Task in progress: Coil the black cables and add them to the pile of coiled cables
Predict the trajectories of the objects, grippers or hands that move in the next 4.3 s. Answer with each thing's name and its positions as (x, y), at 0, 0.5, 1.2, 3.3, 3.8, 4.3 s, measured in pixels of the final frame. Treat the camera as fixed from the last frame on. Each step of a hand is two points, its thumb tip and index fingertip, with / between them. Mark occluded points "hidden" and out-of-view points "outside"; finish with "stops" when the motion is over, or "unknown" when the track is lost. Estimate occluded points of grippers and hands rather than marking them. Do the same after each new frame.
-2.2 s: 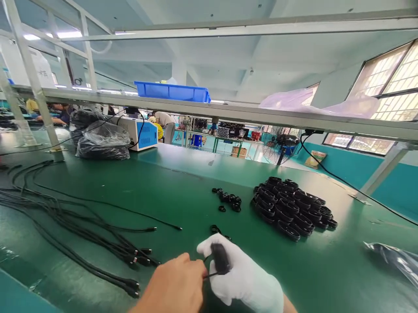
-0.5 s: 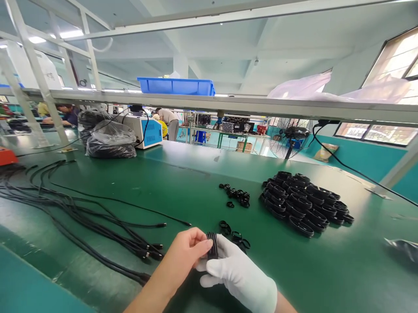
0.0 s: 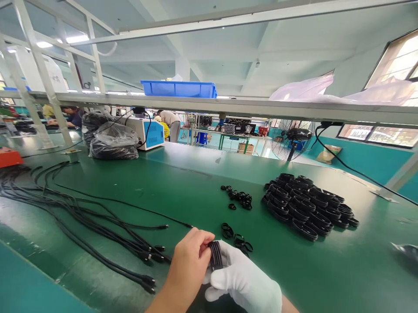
black cable: (215, 255) (215, 253) (220, 247) (318, 202) hidden hidden
left hand: (203, 248)/(215, 245) (203, 242)/(214, 242) (210, 247)/(212, 257) (204, 238)/(202, 239) (164, 240)/(168, 240) (169, 216)/(168, 212)
right hand: (211, 287)/(201, 254) (212, 281)/(201, 255) (222, 267)/(209, 254) (315, 195)/(312, 192) unknown

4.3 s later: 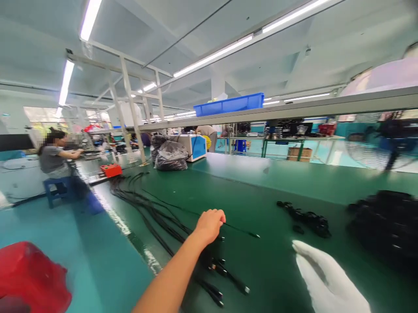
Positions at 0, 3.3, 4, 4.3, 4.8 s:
black cable: (193, 213) (286, 270) (289, 265) (285, 296) (273, 281)
left hand: (227, 224)/(225, 220) (288, 286)/(287, 300) (270, 283)/(276, 295) (289, 286)/(288, 286) (258, 252)/(265, 264)
right hand: (298, 253)/(295, 244) (322, 261)/(299, 251) (333, 255)/(303, 238) (311, 296)/(281, 283) (334, 276)/(310, 271)

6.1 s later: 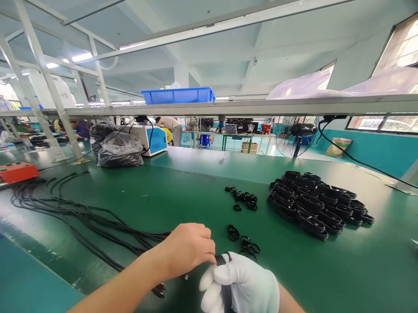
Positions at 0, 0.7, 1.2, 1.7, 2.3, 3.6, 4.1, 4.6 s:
black cable: (225, 283) (235, 266) (240, 284) (236, 281) (220, 275) (215, 270) (217, 273) (217, 277)
small black band: hidden hidden hidden hidden hidden hidden (233, 233) (222, 235)
left hand: (215, 259)/(210, 263) (231, 262)/(228, 264) unknown
right hand: (218, 273)/(202, 286) (243, 286)/(227, 299) (235, 293)/(217, 288) unknown

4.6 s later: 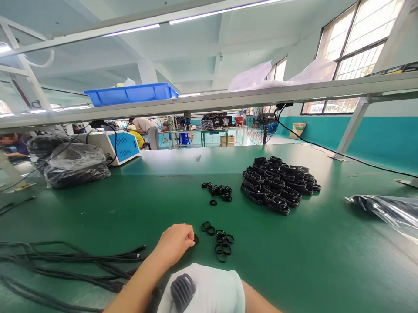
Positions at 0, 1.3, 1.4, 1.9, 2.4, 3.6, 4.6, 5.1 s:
black cable: (183, 291) (195, 241) (200, 246) (191, 267) (194, 252) (182, 262) (182, 263) (182, 267)
small black band: (195, 239) (177, 259) (181, 263) (191, 293) (198, 270) hidden hidden hidden
left hand: (189, 241)/(190, 244) (171, 267)/(180, 261) (172, 271)/(185, 252) (189, 304)/(188, 275) (185, 284)/(190, 293) (179, 249)/(187, 238) (173, 260)/(182, 250) (172, 258)/(185, 252)
right hand: outside (184, 265)/(184, 244) (182, 276)/(179, 247) (182, 297)/(188, 232) (196, 287)/(189, 256) (190, 240)/(175, 260) (170, 297)/(170, 268) (168, 306)/(168, 271)

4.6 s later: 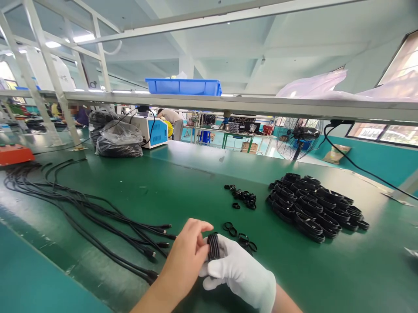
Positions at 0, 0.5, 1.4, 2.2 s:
black cable: (214, 248) (212, 251) (218, 257) (218, 244)
left hand: (204, 242)/(213, 236) (202, 241)/(214, 239) (209, 236)/(220, 237) (207, 246)/(210, 253)
right hand: (206, 272)/(202, 248) (203, 280)/(199, 250) (218, 270)/(203, 256) (214, 265)/(207, 247)

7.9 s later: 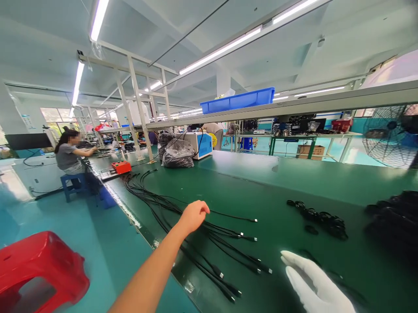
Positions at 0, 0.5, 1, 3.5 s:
black cable: hidden (236, 257) (305, 291) (338, 290)
left hand: (210, 213)/(209, 210) (251, 271)/(252, 274) (311, 280)/(310, 292) (280, 257)/(283, 273)

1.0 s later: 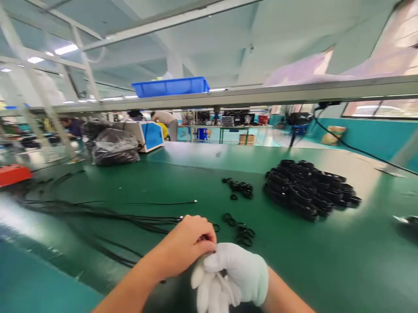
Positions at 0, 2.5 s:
black cable: (212, 254) (231, 243)
left hand: (216, 243)/(214, 253) (203, 233)/(205, 245)
right hand: (210, 265)/(197, 290) (241, 237)/(227, 233)

